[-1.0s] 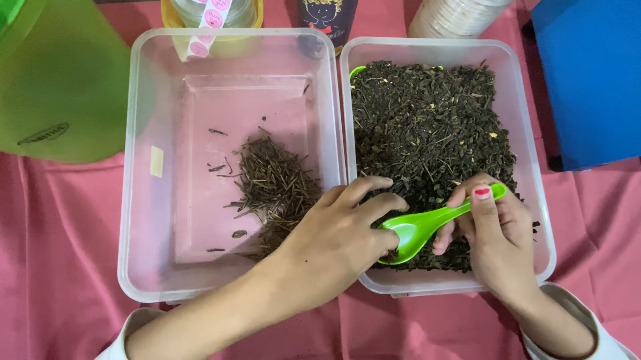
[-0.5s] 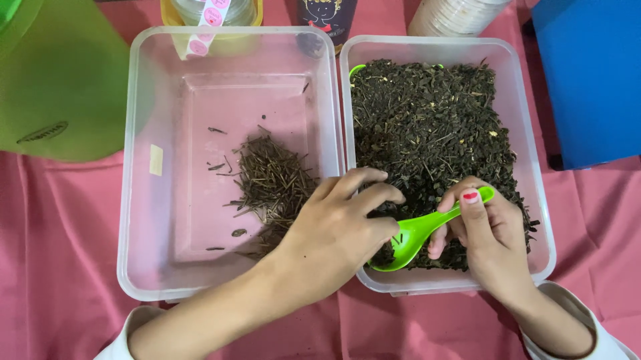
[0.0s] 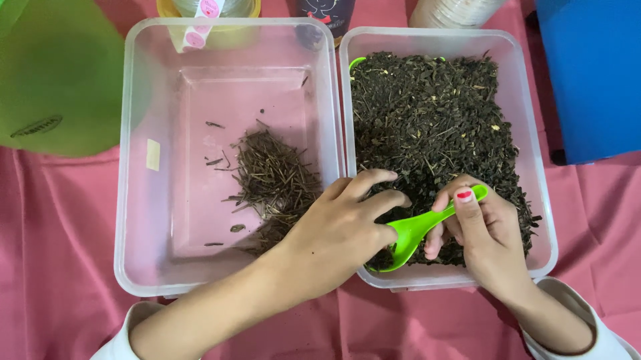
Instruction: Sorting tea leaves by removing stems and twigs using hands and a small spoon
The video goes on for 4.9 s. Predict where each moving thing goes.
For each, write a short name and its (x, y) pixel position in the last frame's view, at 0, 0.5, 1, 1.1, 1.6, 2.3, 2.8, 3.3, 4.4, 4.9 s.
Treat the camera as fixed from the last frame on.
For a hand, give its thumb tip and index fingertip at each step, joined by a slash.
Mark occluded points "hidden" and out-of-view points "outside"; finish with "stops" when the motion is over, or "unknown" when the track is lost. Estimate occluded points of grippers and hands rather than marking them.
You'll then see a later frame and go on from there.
green plastic spoon: (415, 229) (422, 223) (423, 222) (418, 231) (413, 230) (426, 229) (441, 168) (418, 146) (411, 212) (427, 215)
left hand: (383, 238)/(386, 243) (383, 221)/(384, 221) (352, 210)/(356, 214) (352, 205)/(350, 208) (283, 203)/(298, 198) (327, 216)/(320, 208) (372, 237)/(360, 228) (366, 235)/(360, 213) (365, 240)/(361, 182) (363, 236)/(352, 199)
right hand: (460, 187)/(434, 212) (467, 226)/(443, 226) (456, 275)/(438, 256) (429, 317)/(429, 285) (432, 308)/(424, 270) (436, 301)/(433, 291) (458, 243)/(453, 217) (460, 191)/(445, 174) (467, 230)/(421, 212) (486, 231)/(444, 215)

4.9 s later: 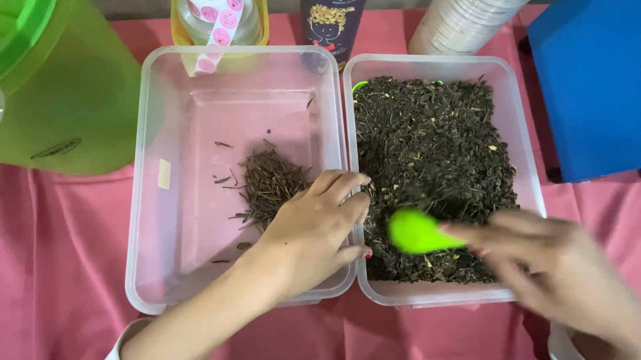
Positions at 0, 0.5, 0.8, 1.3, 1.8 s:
green plastic spoon: (429, 234) (471, 200) (504, 172) (516, 151) (447, 83)
right hand: (486, 250)/(445, 234) (538, 204)/(489, 194) (569, 190)/(531, 168) (582, 166)/(573, 169) (500, 104)/(480, 79)

